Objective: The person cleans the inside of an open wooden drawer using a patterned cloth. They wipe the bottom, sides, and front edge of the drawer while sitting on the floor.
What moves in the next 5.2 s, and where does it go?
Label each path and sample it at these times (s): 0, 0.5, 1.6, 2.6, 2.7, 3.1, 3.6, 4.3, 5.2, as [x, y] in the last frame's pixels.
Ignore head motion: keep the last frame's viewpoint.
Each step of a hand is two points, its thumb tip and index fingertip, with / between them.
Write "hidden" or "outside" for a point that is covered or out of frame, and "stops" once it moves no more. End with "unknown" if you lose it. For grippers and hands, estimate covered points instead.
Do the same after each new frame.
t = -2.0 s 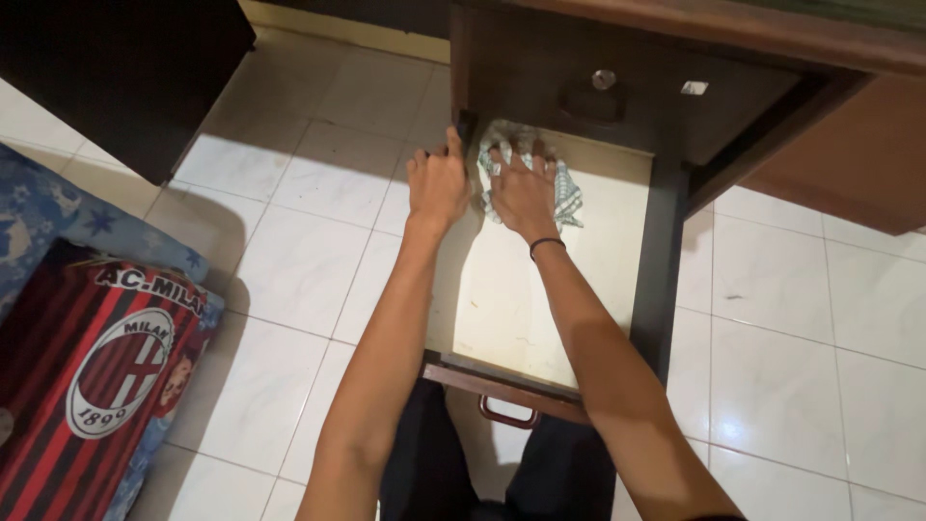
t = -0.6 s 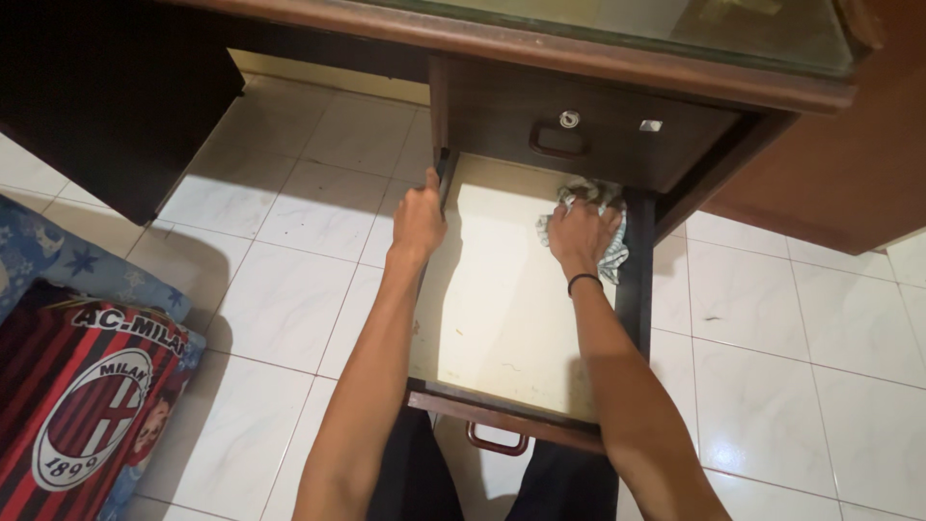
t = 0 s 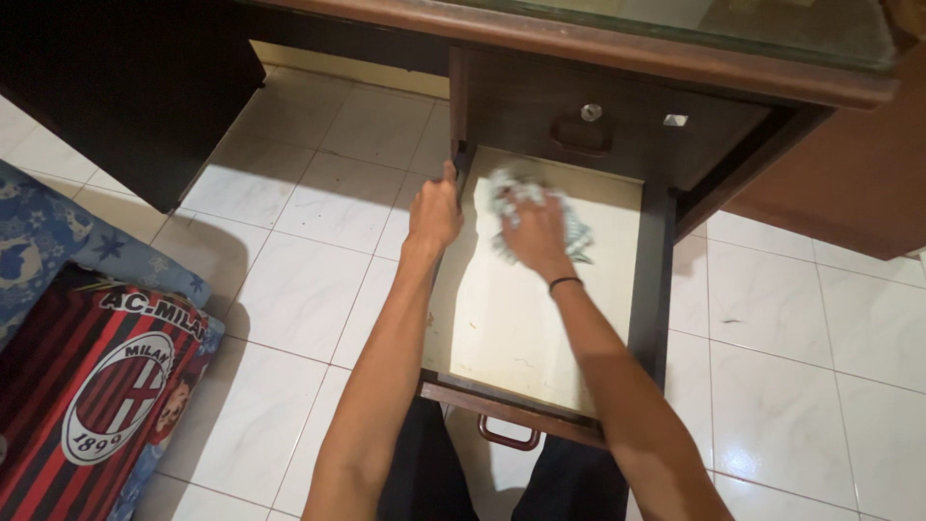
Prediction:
green and white patterned cloth: [537, 217] [515, 218] [555, 215] [555, 217] [554, 216] [553, 217] [601, 234] [600, 235] [557, 217]
right hand: [505, 219]/[507, 195] [489, 234]/[490, 212] [522, 216]/[526, 192] [527, 215]/[528, 198] [523, 214]/[527, 194] [521, 218]/[523, 193] [574, 229]/[580, 206] [573, 226]/[583, 205] [529, 207]/[534, 189]

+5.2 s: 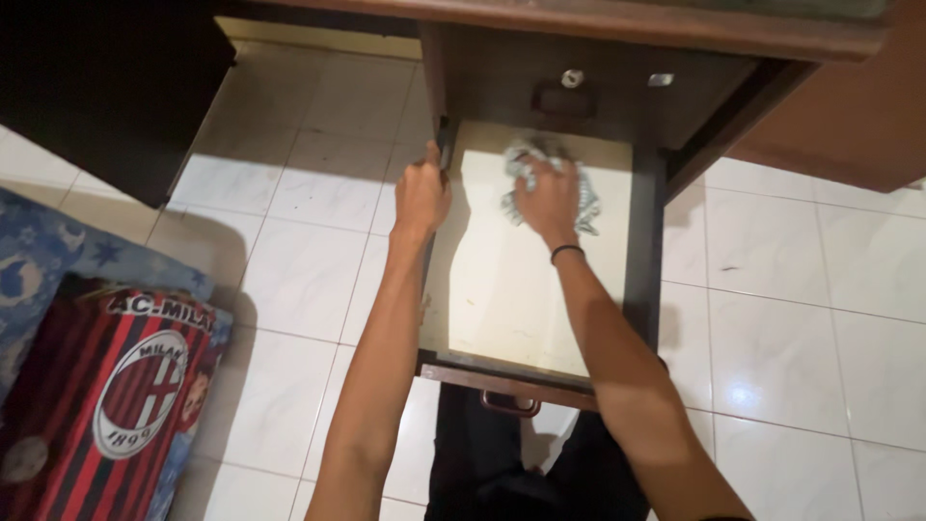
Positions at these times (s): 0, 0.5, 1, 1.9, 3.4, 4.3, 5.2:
green and white patterned cloth: [550, 188] [516, 177] [502, 182] [510, 216] [496, 189] [479, 137] [592, 150]
left hand: [439, 177]/[431, 143] [444, 176]/[432, 141] [449, 177]/[430, 140] [521, 252]/[525, 210] [494, 215]/[500, 182] [519, 130]/[488, 105] [614, 177]/[613, 159]
right hand: [521, 180]/[525, 161] [484, 169]/[493, 141] [473, 186]/[472, 165] [613, 176]/[611, 172] [623, 179]/[623, 178] [626, 162]/[624, 165] [631, 164]/[629, 160]

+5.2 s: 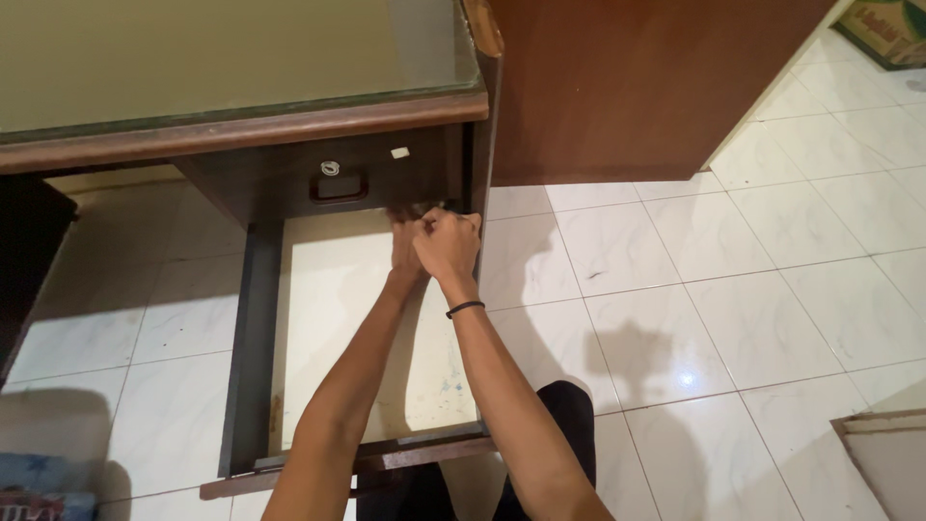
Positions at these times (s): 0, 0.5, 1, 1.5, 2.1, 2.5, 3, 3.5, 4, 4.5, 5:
green and white patterned cloth: [412, 216] [414, 217] [423, 266] [423, 293] [431, 221] [426, 244] [434, 220] [438, 280] [447, 381] [453, 373] [460, 391]
left hand: [440, 233]/[435, 218] [447, 251]/[445, 232] [433, 272]/[440, 245] [425, 243]/[427, 226] [443, 208]/[445, 214] [441, 209]/[450, 211] [441, 212]/[444, 223] [446, 253]/[426, 236] [471, 364]/[460, 338] [475, 370]/[449, 334] [463, 404]/[455, 379]
right hand: [423, 225]/[423, 221] [420, 222]/[422, 221] [425, 215]/[425, 211] [434, 201]/[430, 204] [436, 203]/[436, 204] [436, 205]/[440, 202] [433, 213]/[444, 203] [450, 210]/[450, 209] [438, 220]/[448, 213] [434, 226]/[461, 197] [422, 268]/[427, 226]

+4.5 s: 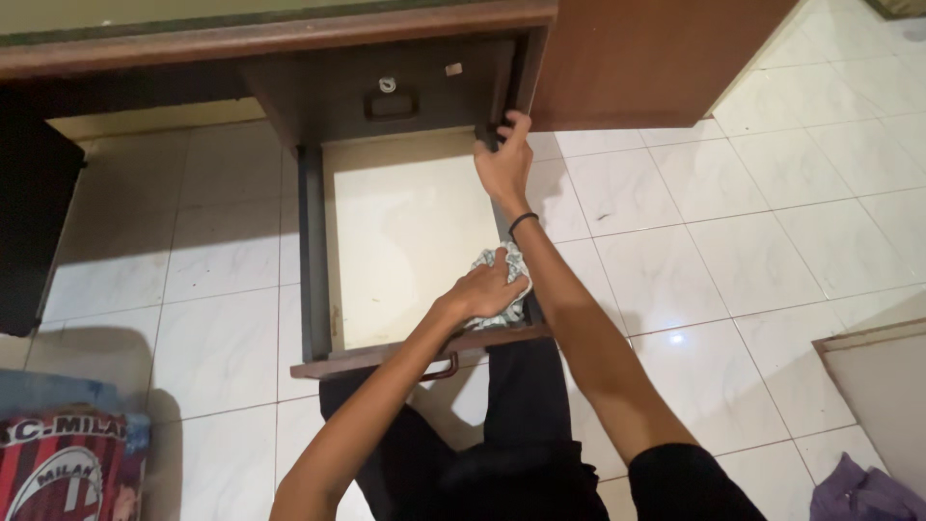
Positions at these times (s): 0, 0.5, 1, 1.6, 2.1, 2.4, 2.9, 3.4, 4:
green and white patterned cloth: [499, 287] [512, 297] [522, 306] [509, 313] [506, 325] [516, 289] [492, 224] [482, 181] [523, 310]
left hand: [523, 281]/[493, 253] [517, 306]/[506, 288] [524, 311]/[510, 288] [520, 319]/[517, 287] [519, 347]/[517, 310] [456, 310]/[449, 289] [462, 312]/[455, 293] [461, 315]/[452, 295] [472, 326]/[459, 297]
right hand: [483, 145]/[509, 116] [474, 184]/[480, 141] [524, 274]/[516, 245] [493, 360]/[479, 276] [504, 346]/[492, 284] [527, 296]/[528, 275] [498, 223]/[503, 203] [485, 171]/[498, 164] [533, 311]/[539, 301]

